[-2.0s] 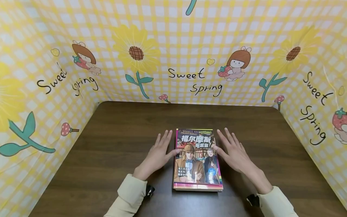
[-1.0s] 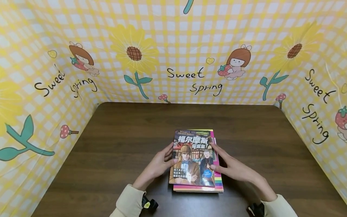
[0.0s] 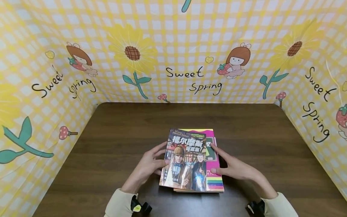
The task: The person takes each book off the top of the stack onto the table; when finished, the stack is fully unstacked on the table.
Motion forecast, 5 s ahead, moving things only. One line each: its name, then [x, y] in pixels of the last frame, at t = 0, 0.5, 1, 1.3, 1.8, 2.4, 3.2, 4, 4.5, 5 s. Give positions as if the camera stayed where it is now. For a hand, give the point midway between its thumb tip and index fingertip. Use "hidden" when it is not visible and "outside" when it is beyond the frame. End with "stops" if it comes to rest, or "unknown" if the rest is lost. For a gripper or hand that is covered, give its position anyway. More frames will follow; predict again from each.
dark Sherlock Holmes book: [185, 159] [178, 150] [174, 145] [168, 137] [163, 130] [160, 125] [153, 120] stops
left hand: [163, 150] [156, 144] [152, 139] [146, 132] [140, 125] [137, 121] [134, 115] [136, 118] [137, 119] [143, 122]

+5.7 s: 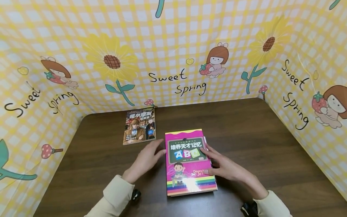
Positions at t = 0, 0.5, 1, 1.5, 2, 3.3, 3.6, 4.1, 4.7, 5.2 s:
left hand: [159, 144] [166, 150] stops

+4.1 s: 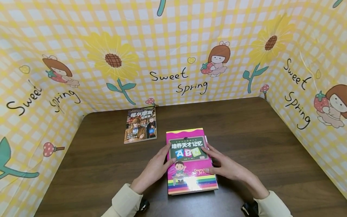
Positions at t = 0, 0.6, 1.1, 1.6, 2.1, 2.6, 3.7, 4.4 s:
pink ABC book with rainbow stripes: [189, 159] [188, 159] [186, 156] [169, 141] [159, 114] hidden [174, 121] [173, 121]
left hand: [168, 149] [166, 148] [163, 146] [147, 132] [138, 107] unknown

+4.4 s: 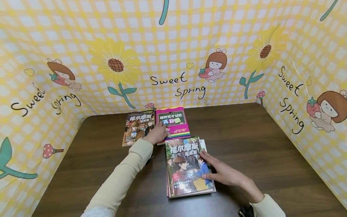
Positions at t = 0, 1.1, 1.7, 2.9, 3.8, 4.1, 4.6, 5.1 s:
green Sherlock Holmes book: [188, 165] [188, 165] [188, 165] [193, 166] [211, 128] [211, 118] [201, 121] [200, 123]

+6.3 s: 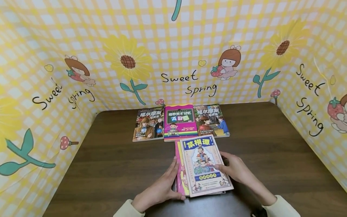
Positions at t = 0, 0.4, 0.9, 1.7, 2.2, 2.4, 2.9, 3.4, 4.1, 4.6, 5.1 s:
cream book with blue title banner: [205, 165] [217, 161] [251, 117] [239, 119] stops
pink book with yellow title panel: [182, 168] [182, 168] [182, 168] [182, 168] [182, 168] [182, 168] [197, 166] [198, 162] [149, 167] [157, 168] [157, 169]
yellow Wimpy Kid book: hidden hidden hidden hidden hidden hidden hidden [197, 193] [198, 165] [204, 166] [237, 163]
right hand: [210, 157] [225, 150] [258, 115] [245, 115] [237, 121] [218, 135] [206, 157] [206, 158] [203, 156] [210, 154] [241, 154]

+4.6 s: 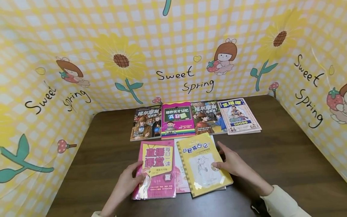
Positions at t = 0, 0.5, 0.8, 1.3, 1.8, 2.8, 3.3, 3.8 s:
yellow Wimpy Kid book: [203, 163] [236, 160] [242, 162] [241, 161] [240, 157] stops
left hand: [139, 167] [159, 184] [171, 186] [173, 185] [173, 184] stops
right hand: [209, 151] [240, 151] [247, 155] [246, 156] [243, 152] stops

